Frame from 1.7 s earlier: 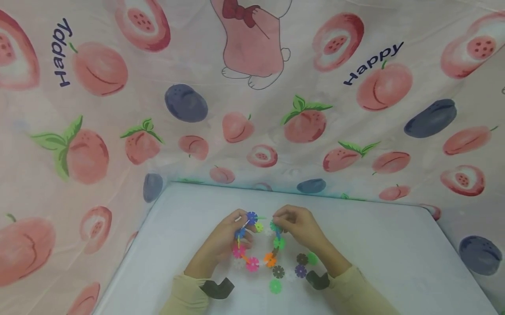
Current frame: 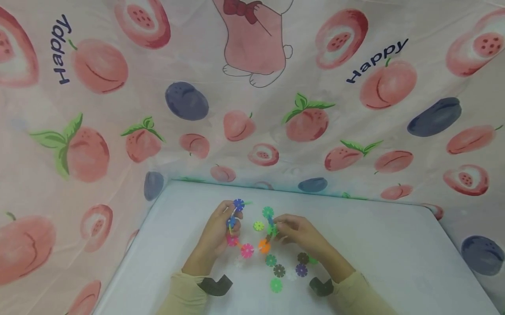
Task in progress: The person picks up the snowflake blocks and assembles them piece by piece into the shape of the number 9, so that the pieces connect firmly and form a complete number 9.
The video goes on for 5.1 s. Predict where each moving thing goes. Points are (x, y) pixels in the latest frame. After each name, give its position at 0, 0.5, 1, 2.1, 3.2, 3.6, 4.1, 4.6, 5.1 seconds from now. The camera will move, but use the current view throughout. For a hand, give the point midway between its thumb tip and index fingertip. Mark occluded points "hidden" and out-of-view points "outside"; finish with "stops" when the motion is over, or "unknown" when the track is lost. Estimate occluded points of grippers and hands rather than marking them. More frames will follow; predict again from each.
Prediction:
multicolored snowflake block assembly: (252, 229) (253, 229) (253, 229) (251, 228) (251, 230) (253, 242) stops
teal green snowflake block: (271, 261) (271, 261) (271, 261) (271, 261) (273, 258) (279, 217) (269, 220) (266, 220) (262, 216)
left hand: (238, 207) (238, 207) (239, 206) (235, 205) (235, 209) (245, 213) (253, 217) stops
right hand: (275, 224) (275, 224) (276, 224) (276, 227) (272, 253) (282, 217) (273, 218) (270, 220) (266, 218)

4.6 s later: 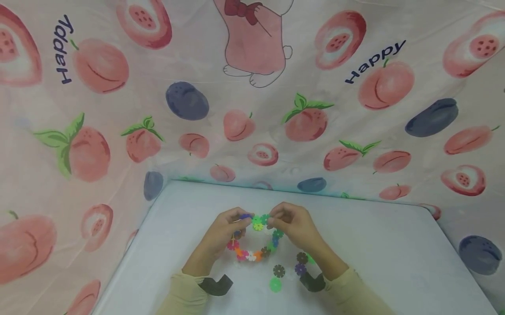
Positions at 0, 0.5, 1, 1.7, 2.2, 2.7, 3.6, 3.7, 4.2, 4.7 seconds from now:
multicolored snowflake block assembly: (254, 240) (256, 239) (250, 228) (255, 227) (254, 237) (257, 242) (259, 242) (259, 241) (260, 243) (257, 237)
teal green snowflake block: (266, 219) (262, 215) (247, 201) (243, 203) (247, 210) (252, 216) (253, 217) (253, 217) (255, 219) (249, 214)
brown snowflake block: (279, 271) (279, 271) (279, 271) (279, 270) (289, 220) (268, 217) (264, 218) (264, 218) (264, 219) (258, 213)
left hand: (254, 219) (251, 218) (234, 208) (239, 208) (246, 210) (253, 210) (255, 212) (255, 212) (256, 214) (250, 209)
right hand: (269, 219) (266, 217) (291, 208) (279, 268) (285, 224) (272, 218) (265, 219) (265, 220) (265, 221) (274, 208)

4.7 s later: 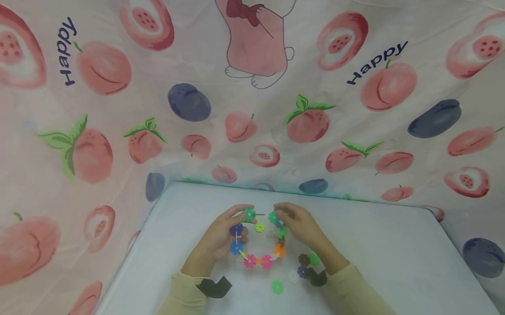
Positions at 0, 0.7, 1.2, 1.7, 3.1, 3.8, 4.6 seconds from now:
multicolored snowflake block assembly: (259, 239) (261, 240) (261, 241) (261, 242) (259, 234) (263, 235) (257, 212)
teal green snowflake block: (250, 215) (251, 215) (251, 216) (252, 218) (245, 214) (246, 218) (235, 207)
brown snowflake block: (260, 214) (261, 215) (261, 217) (260, 218) (252, 210) (253, 213) (238, 199)
left hand: (251, 210) (252, 210) (253, 211) (256, 215) (248, 210) (249, 216) (236, 204)
right hand: (276, 210) (275, 215) (273, 215) (272, 217) (276, 217) (281, 213) (295, 265)

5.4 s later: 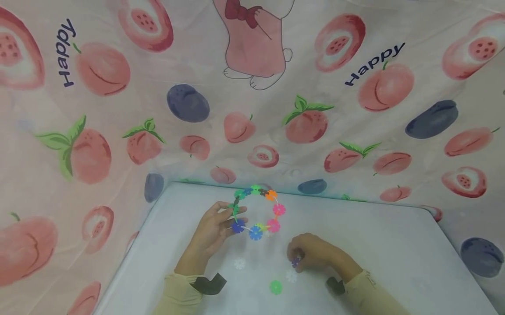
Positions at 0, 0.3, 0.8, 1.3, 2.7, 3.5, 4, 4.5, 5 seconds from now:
multicolored snowflake block assembly: (257, 212) (257, 210) (248, 211) (243, 206) (238, 206) (236, 199) (235, 200) (234, 205) (233, 204)
teal green snowflake block: (236, 209) (236, 209) (240, 222) (233, 216) (247, 222) (248, 217) (250, 216) (255, 221) (254, 222)
brown snowflake block: (237, 201) (237, 201) (233, 211) (226, 211) hidden hidden hidden hidden hidden
purple snowflake block: (296, 262) (297, 260) (290, 247) (283, 233) (275, 225) (267, 213) (265, 212) (263, 213) (263, 215)
left hand: (235, 208) (238, 203) (241, 213) (242, 216) (249, 213) (250, 214) (252, 214) (256, 222) (254, 223)
right hand: (294, 264) (296, 263) (291, 251) (283, 234) (277, 225) (270, 217) (269, 216) (268, 218) (264, 218)

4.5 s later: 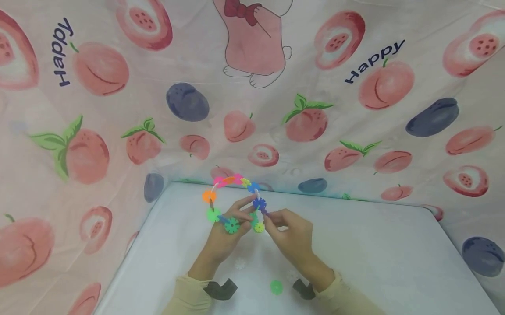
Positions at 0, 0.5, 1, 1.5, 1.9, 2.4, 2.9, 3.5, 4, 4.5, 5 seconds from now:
purple snowflake block: (264, 212) (263, 214) (263, 215) (263, 217) (262, 220) (262, 222) (266, 223) (265, 222) (265, 222) (265, 222) (260, 218)
left hand: (256, 221) (254, 222) (254, 223) (253, 225) (252, 227) (251, 228) (254, 224) (245, 210) (248, 219) (251, 217) (245, 211)
right hand: (268, 217) (264, 217) (263, 216) (262, 218) (262, 216) (262, 223) (267, 215) (267, 215) (267, 214) (267, 214) (276, 224)

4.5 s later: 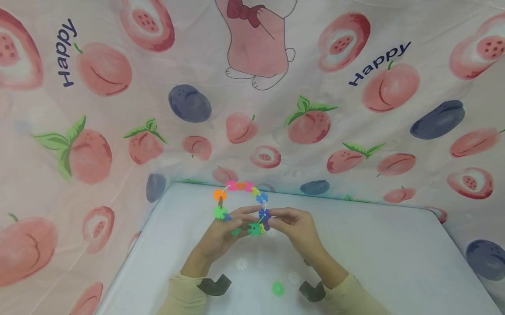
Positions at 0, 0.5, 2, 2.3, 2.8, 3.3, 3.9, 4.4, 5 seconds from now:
multicolored snowflake block assembly: (242, 208) (239, 208) (233, 203) (232, 203) (231, 204) (231, 203) (232, 206) stops
teal green snowflake block: (255, 229) (250, 225) (250, 217) (251, 216) (253, 217) (254, 218) (257, 217) stops
purple snowflake block: (267, 225) (262, 221) (259, 211) (259, 210) stops
white snowflake block: (272, 233) (272, 233) (268, 219) stops
left hand: (252, 220) (246, 215) (247, 211) (248, 212) (250, 215) (250, 215) (253, 217) (254, 217) (254, 221)
right hand: (269, 217) (278, 227) (270, 219) stops

